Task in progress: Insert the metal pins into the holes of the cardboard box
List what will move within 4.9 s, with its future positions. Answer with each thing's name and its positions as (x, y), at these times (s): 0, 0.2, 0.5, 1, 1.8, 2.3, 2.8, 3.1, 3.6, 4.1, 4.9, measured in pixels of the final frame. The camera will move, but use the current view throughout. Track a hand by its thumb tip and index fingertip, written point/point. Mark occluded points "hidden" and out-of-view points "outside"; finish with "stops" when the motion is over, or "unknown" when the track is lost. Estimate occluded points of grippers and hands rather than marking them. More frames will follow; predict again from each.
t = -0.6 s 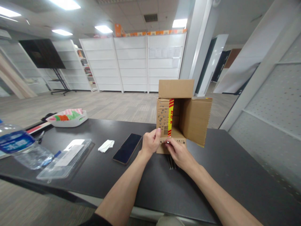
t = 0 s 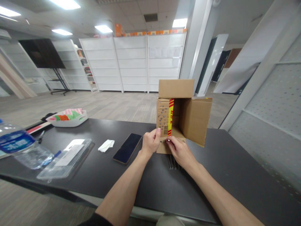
right hand: (168, 142)/(166, 142) (168, 142)/(165, 143) (168, 142)/(165, 143) (169, 142)/(165, 142) (167, 144)/(164, 143) (168, 146)/(165, 146) (169, 159)/(164, 160) (169, 160)/(165, 161) (171, 161)/(166, 162) (170, 160)/(167, 164) (167, 158)/(164, 159)

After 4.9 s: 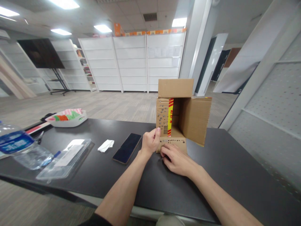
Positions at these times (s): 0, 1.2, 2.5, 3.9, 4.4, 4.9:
small metal pin: (162, 158) (166, 140) stops
right hand: (167, 157)/(164, 159) (168, 142)/(167, 142) (171, 142)/(167, 142) (170, 156)/(165, 156) (171, 160)/(165, 160) (172, 160)/(167, 162)

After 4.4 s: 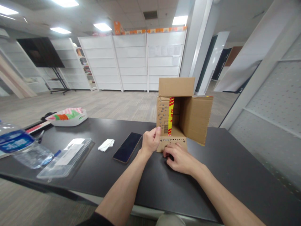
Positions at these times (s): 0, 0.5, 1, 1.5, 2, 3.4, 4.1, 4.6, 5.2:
small metal pin: hidden hidden hidden (164, 159) (168, 143) (169, 138) stops
right hand: (171, 159)/(166, 159) (172, 160)/(167, 161) (172, 160)/(169, 163) (170, 158)/(166, 160) (169, 145)/(167, 146) (172, 140)/(170, 138) stops

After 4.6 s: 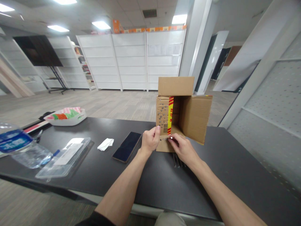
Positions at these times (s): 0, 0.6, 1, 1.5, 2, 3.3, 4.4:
right hand: (171, 140)/(168, 139) (171, 139)/(169, 139) (171, 139)/(169, 141) (168, 142)/(168, 142) (168, 141)/(166, 141) (172, 151)/(167, 151) (173, 161)/(166, 161)

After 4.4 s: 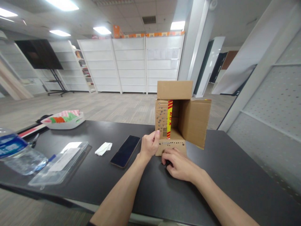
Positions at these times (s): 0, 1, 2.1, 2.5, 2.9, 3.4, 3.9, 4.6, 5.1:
small metal pin: hidden hidden (167, 163) (168, 150) (169, 145) (171, 142) stops
right hand: (173, 166)/(166, 167) (177, 168)/(170, 169) (173, 164)/(169, 165) (170, 152)/(169, 153) (171, 147)/(169, 147) (172, 144)/(171, 145) (173, 143)/(171, 142) stops

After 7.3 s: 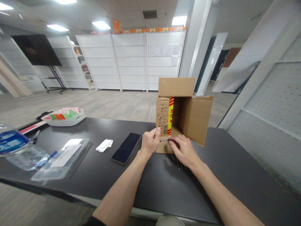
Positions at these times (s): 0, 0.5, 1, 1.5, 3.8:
left hand: (159, 130)/(158, 139) (159, 130)/(157, 140) (159, 130)/(158, 140) (160, 133)/(160, 141) (165, 148)/(164, 151)
right hand: (170, 142)/(168, 142) (171, 141)/(169, 140) (171, 141)/(169, 141) (172, 141)/(170, 142) (176, 169)/(177, 162)

